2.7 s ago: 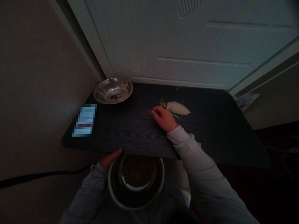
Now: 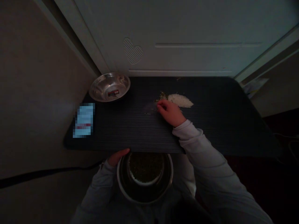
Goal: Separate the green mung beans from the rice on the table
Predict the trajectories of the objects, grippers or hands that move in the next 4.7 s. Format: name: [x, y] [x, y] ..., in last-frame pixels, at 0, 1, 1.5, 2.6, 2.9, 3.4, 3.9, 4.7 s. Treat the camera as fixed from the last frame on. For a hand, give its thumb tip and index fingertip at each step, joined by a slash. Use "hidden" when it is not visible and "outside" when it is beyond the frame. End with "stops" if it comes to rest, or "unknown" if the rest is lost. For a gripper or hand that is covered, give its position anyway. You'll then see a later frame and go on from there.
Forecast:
clear plastic scraper card: [151, 108] [149, 129] [151, 144] [147, 120] [147, 121] [163, 103] [160, 107] [155, 111]
right hand: [158, 107]/[156, 106] [152, 125]/[152, 125] [151, 142]/[154, 142] [151, 115]/[147, 114] [153, 116]/[148, 116] [172, 102]/[169, 101] [167, 105]/[164, 103] [163, 109]/[159, 108]

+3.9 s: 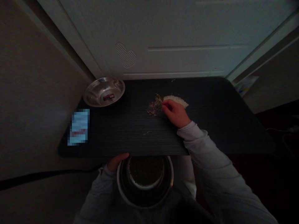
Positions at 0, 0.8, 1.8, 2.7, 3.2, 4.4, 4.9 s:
clear plastic scraper card: [156, 110] [151, 114] [143, 124] [154, 128] [156, 119] [149, 119] [142, 121]
right hand: [163, 107]/[160, 106] [158, 112]/[155, 111] [150, 122]/[146, 121] [161, 126]/[160, 125] [160, 120]/[160, 119] [154, 117]/[152, 116] [147, 121]/[144, 119]

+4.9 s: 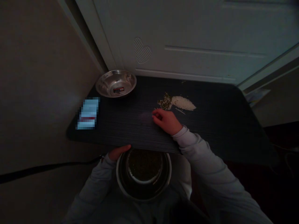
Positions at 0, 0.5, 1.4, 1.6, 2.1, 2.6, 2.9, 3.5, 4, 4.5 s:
clear plastic scraper card: [148, 117] [141, 128] [150, 126] [162, 109] [166, 112] [166, 115] [168, 114] [167, 115] [163, 121] [158, 132]
left hand: [132, 145]/[137, 145] [125, 145]/[130, 144] unknown
right hand: [153, 118]/[151, 115] [146, 126]/[143, 124] [154, 124]/[152, 123] [170, 109]/[168, 108] [173, 112]/[171, 112] [172, 113]/[171, 113] [175, 110]/[174, 111] [174, 112]/[172, 113] [168, 119]/[166, 118] [163, 128]/[162, 128]

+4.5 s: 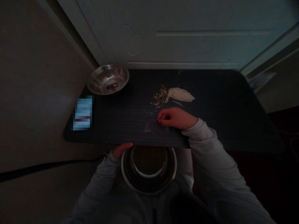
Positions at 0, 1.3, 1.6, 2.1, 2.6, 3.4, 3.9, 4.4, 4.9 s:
clear plastic scraper card: [156, 127] [155, 125] [163, 99] [163, 103] [162, 104] [155, 126] [155, 139] [160, 100] [159, 103]
right hand: [160, 122]/[159, 123] [159, 121]/[159, 122] [170, 101]/[168, 99] [171, 102]/[168, 100] [170, 103]/[167, 102] [160, 122]/[159, 122] [157, 137]/[157, 137] [167, 101]/[164, 99] [165, 103]/[162, 101]

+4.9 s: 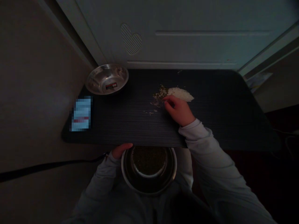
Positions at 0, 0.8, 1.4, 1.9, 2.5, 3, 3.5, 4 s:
clear plastic scraper card: [159, 103] [162, 101] [157, 106] [159, 107] [159, 107] [161, 109] [163, 112] [164, 115]
right hand: [165, 104]/[161, 102] [171, 101]/[167, 97] [166, 105]/[162, 102] [167, 106]/[163, 105] [167, 105]/[163, 105] [169, 105]/[164, 106] [168, 107]/[164, 108] [169, 110]/[167, 110]

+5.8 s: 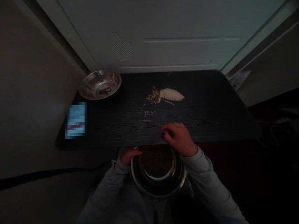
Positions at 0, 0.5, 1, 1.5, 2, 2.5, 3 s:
clear plastic scraper card: [158, 134] [160, 132] [161, 110] [159, 112] [155, 116] [155, 116] [150, 121]
nested steel bowls of mung beans: [158, 167] [154, 166] [148, 165] stops
right hand: [165, 132]/[161, 131] [168, 131]/[164, 129] [167, 109]/[165, 106] [166, 112]/[163, 109] [163, 115]/[160, 112] [162, 116]/[159, 113] [157, 120]/[153, 118]

